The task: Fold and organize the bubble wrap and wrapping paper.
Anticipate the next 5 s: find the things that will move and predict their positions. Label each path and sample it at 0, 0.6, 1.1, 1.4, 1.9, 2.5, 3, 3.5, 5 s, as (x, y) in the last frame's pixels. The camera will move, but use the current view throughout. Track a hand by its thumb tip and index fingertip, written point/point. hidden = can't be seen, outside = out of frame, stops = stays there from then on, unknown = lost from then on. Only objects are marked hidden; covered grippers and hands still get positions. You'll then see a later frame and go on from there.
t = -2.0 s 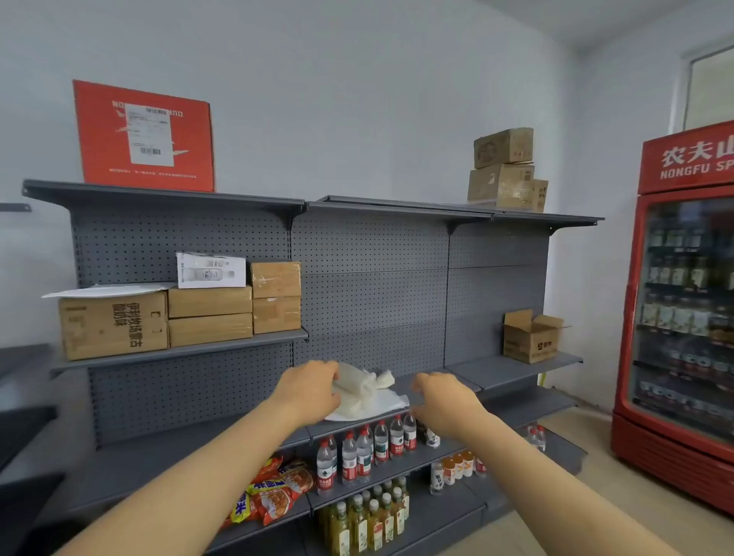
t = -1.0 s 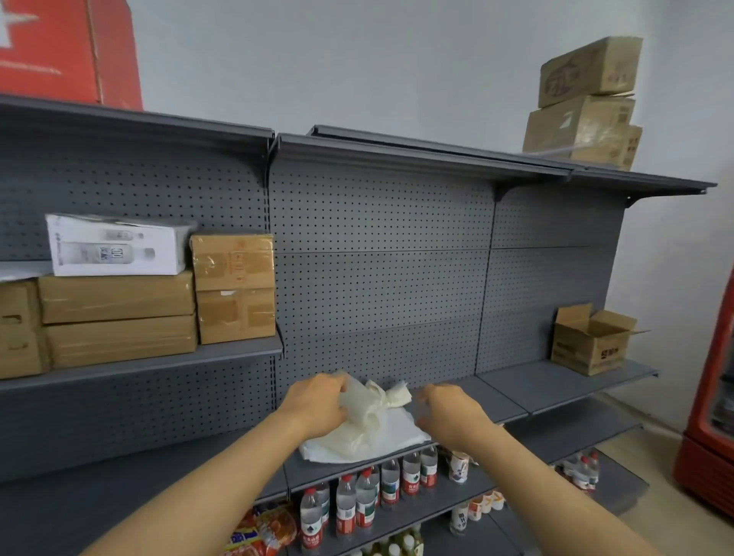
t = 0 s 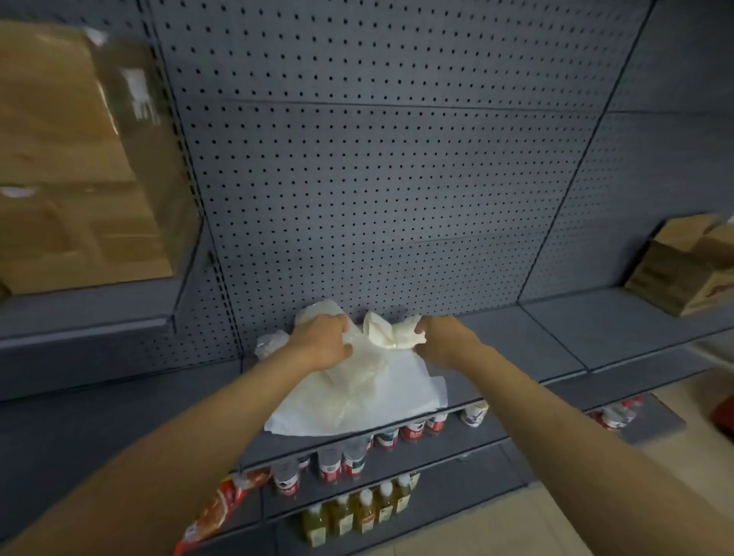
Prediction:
large folded bubble wrap: (353, 361) (353, 361) (352, 364) (351, 363) (353, 362) (349, 373) (345, 375) (342, 369) (342, 367)
narrow folded bubble wrap: (327, 401) (327, 401) (327, 401) (327, 401) (327, 401) (327, 401) (327, 401) (327, 401) (301, 389)
folded cream wrapping paper: (393, 332) (388, 332) (387, 342) (386, 349) (389, 335) (387, 383) (387, 381) (387, 377) (393, 374)
left hand: (353, 341)/(348, 322) (355, 325)/(348, 315) (352, 336)/(346, 329) (353, 340)/(345, 332) (354, 341)/(346, 332) (351, 344)/(346, 336) (348, 349)/(343, 339) (344, 340)/(339, 334) (311, 350)/(283, 363)
right hand: (419, 345)/(418, 329) (397, 334)/(399, 326) (398, 329)/(389, 322) (400, 346)/(390, 324) (394, 320)/(391, 313) (399, 354)/(404, 355) (396, 348)/(380, 338) (387, 345)/(380, 339) (385, 350)/(402, 362)

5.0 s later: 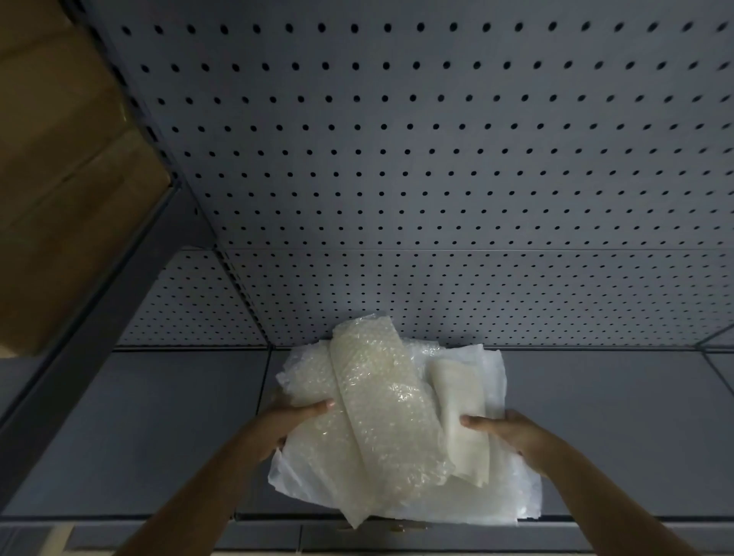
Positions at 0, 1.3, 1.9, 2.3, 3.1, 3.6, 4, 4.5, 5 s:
large folded bubble wrap: (388, 407) (697, 443) outside outside outside outside outside outside outside
narrow folded bubble wrap: (325, 430) (602, 409) outside outside outside outside outside outside outside
folded cream wrapping paper: (461, 418) outside outside outside outside outside outside outside outside
white wrapping sheets: (442, 495) outside outside outside outside outside outside outside outside
left hand: (337, 405)/(309, 385) (653, 455)/(574, 350) outside outside outside outside outside outside outside
right hand: (455, 416)/(478, 420) outside outside outside outside outside outside outside outside

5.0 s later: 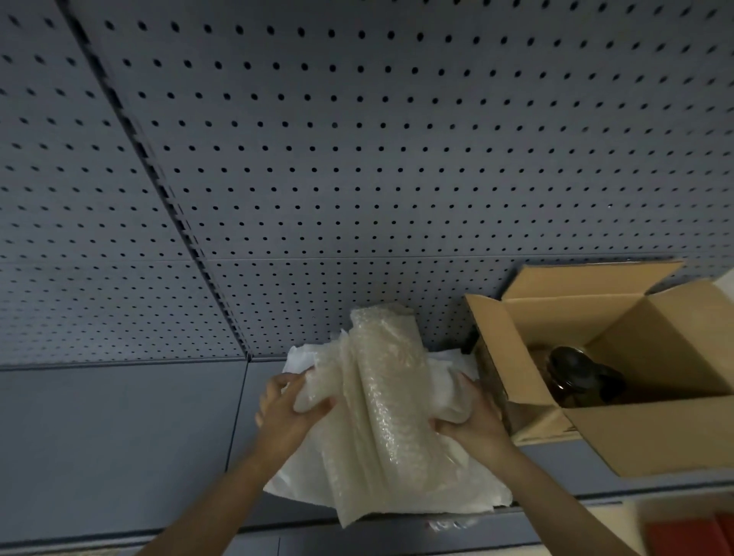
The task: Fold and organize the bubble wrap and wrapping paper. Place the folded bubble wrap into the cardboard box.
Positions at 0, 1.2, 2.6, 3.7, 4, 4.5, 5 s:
large folded bubble wrap: (398, 398) (381, 406) (484, 284) (609, 372) (617, 387) (625, 388) (619, 400)
narrow folded bubble wrap: (342, 424) (322, 423) stops
folded cream wrapping paper: (447, 401) hidden (460, 443) stops
white wrapping sheets: (407, 491) (396, 429) stops
left hand: (337, 400)/(317, 369) (362, 397)/(348, 360) (472, 320)/(451, 272) (614, 344)/(593, 273) (630, 385)/(618, 331) (626, 378)/(629, 372) (610, 397)/(614, 390)
right hand: (419, 422)/(451, 368) (399, 402)/(415, 370) (549, 321)/(527, 287) (655, 361)/(622, 339) (642, 375)/(609, 358) (597, 346)/(593, 354) (591, 340)/(583, 351)

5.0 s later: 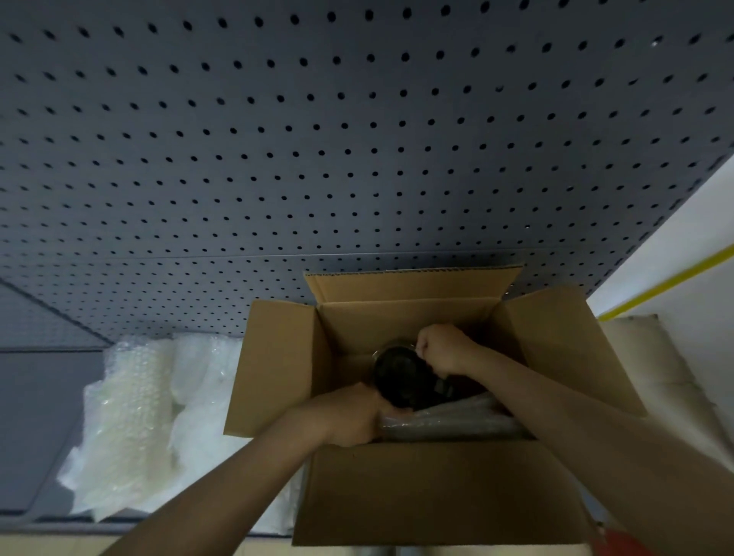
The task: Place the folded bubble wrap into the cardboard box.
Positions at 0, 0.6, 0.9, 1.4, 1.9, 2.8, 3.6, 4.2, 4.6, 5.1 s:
large folded bubble wrap: (442, 423) (426, 421) (423, 419) (430, 413) stops
narrow folded bubble wrap: (124, 424) (124, 424) (124, 424) (124, 424) (124, 424) (124, 424) (83, 437) (2, 354) (191, 356) (359, 365)
left hand: (396, 426)/(418, 414) (392, 421)/(391, 429) (385, 408)/(394, 387) (253, 390)/(259, 345) (10, 461)/(42, 409) outside/(25, 388) (23, 440)/(46, 430) outside (137, 393)/(158, 302) (325, 379)/(374, 306)
right hand: (429, 350)/(424, 361) (448, 413)/(452, 405) (440, 409)/(447, 401) (317, 398)/(320, 348) (53, 467)/(103, 409) (74, 427)/(123, 402) (57, 444)/(127, 409) outside/(3, 364) (181, 502)/(186, 477) (366, 399)/(378, 310)

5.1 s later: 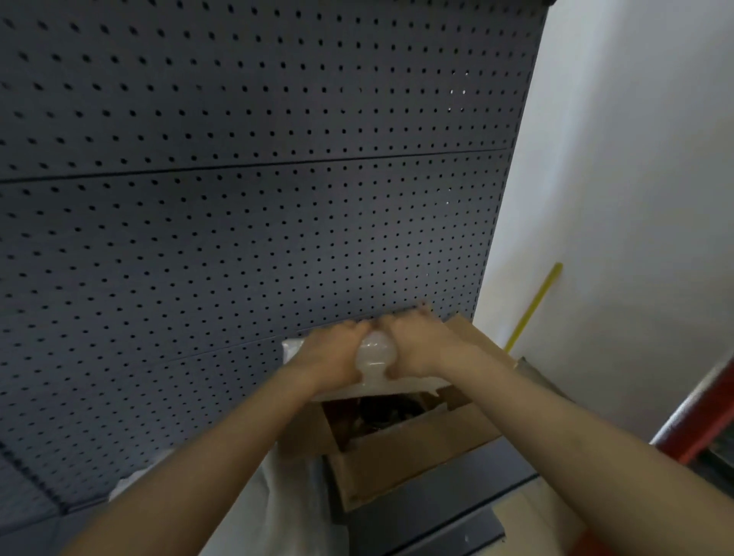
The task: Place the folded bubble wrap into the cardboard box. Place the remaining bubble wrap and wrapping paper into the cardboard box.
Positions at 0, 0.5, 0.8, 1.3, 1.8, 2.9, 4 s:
narrow folded bubble wrap: (373, 365) (394, 348) (374, 353) (366, 361) (358, 384) (365, 390) (364, 390)
left hand: (360, 371)/(375, 323) (369, 366)/(374, 334) (402, 407)/(396, 391) (398, 402)/(395, 414) (390, 399)/(383, 403) (355, 395)/(355, 396) (146, 455)/(154, 428)
right hand: (388, 369)/(377, 325) (415, 343)/(404, 324) (395, 347)/(385, 332) (381, 349)/(375, 340) (382, 377)/(374, 367) (385, 377)/(384, 383) (276, 389)/(261, 396)

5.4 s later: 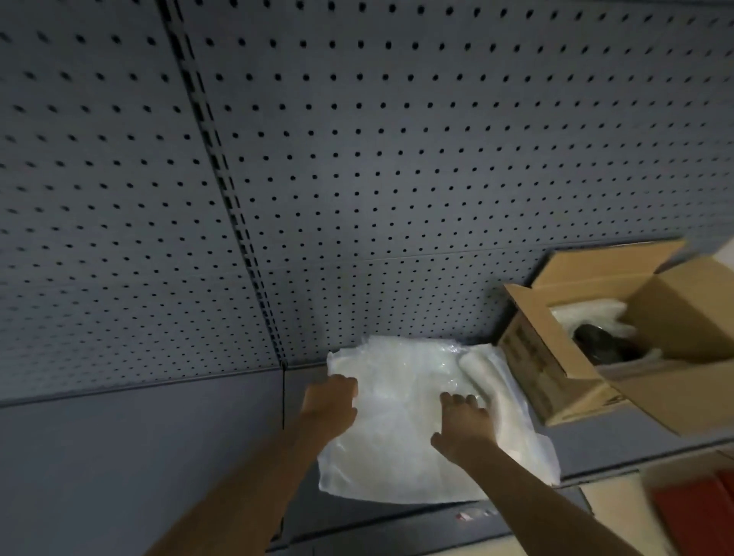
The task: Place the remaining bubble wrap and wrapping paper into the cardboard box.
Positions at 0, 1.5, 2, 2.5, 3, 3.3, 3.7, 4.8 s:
small clear bubble wrap: (392, 407) (442, 331) (554, 298) (709, 318) (696, 298) (620, 327) (564, 342) (547, 357)
left hand: (354, 400)/(353, 387) (441, 356)/(450, 292) (564, 317)/(554, 279) outside/(732, 303) (673, 306)/(680, 259) (604, 288)/(602, 290) (566, 306)/(564, 308) (562, 315)/(560, 308)
right hand: (437, 432)/(443, 397) (465, 349)/(460, 315) (602, 327)/(594, 273) outside outside (681, 310)/(660, 311) (614, 332)/(598, 329) (581, 347)/(567, 339)

